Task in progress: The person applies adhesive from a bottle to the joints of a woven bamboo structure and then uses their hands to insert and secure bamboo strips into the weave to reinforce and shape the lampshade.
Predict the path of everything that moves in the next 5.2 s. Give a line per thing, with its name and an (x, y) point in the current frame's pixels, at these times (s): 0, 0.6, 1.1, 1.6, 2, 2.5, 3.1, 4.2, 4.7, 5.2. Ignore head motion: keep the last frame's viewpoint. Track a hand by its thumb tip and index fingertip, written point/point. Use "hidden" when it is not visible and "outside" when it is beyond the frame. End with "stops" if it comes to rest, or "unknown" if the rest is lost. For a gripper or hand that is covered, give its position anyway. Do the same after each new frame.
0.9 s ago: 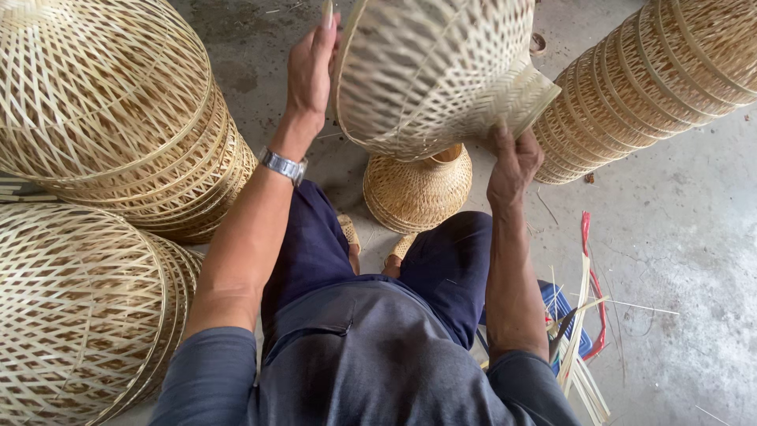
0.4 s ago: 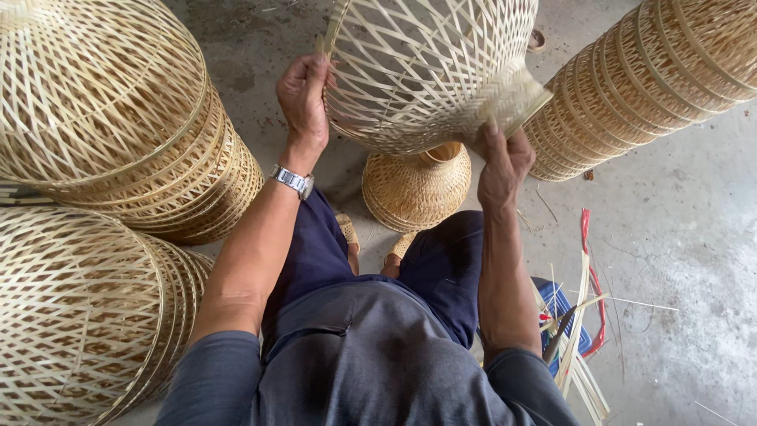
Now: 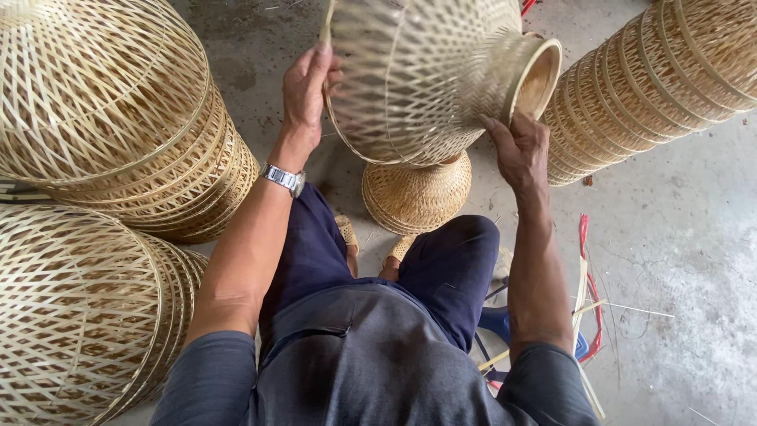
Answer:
open-weave bamboo lampshade with wide neck: (435, 73) (426, 75) (436, 71) (423, 69) (455, 69) (442, 62) (397, 60) (428, 58) (428, 66) (408, 88)
left hand: (322, 53)/(333, 58) (354, 85)/(330, 61) (330, 81)/(325, 58) (299, 68)/(313, 79) (339, 93)/(315, 67) (420, 137)/(433, 123) (370, 58)/(347, 85) (410, 135)/(406, 129) (420, 106)/(402, 47) unknown
right hand: (490, 117)/(494, 124) (481, 109)/(496, 118) (492, 101)/(487, 115) (447, 132)/(455, 121) (464, 138)/(475, 136) (443, 154)/(443, 149) (459, 216)/(470, 202) (460, 126)/(484, 100) (452, 164)/(464, 144) (438, 185)/(458, 155)

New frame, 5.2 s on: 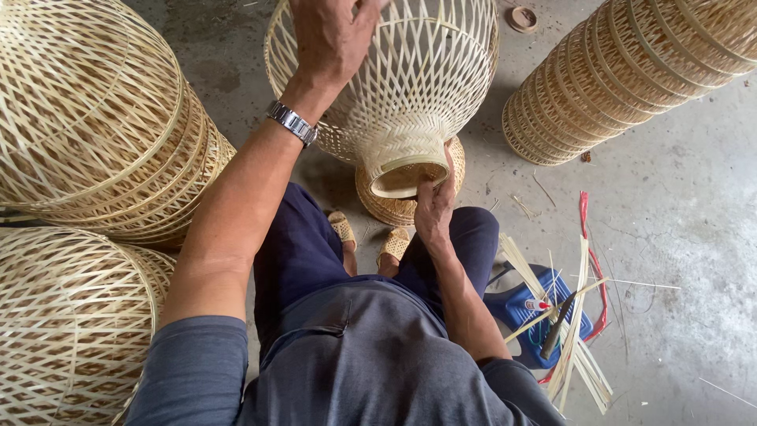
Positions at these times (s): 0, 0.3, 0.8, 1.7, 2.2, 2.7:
open-weave bamboo lampshade with wide neck: (390, 83) (390, 84) (399, 79) (425, 77) (394, 57) hidden
right hand: (427, 179)/(445, 147) (425, 180)/(440, 148) (429, 178)/(445, 152) (414, 202)/(423, 186) (456, 220)/(472, 203) (456, 216)/(471, 199)

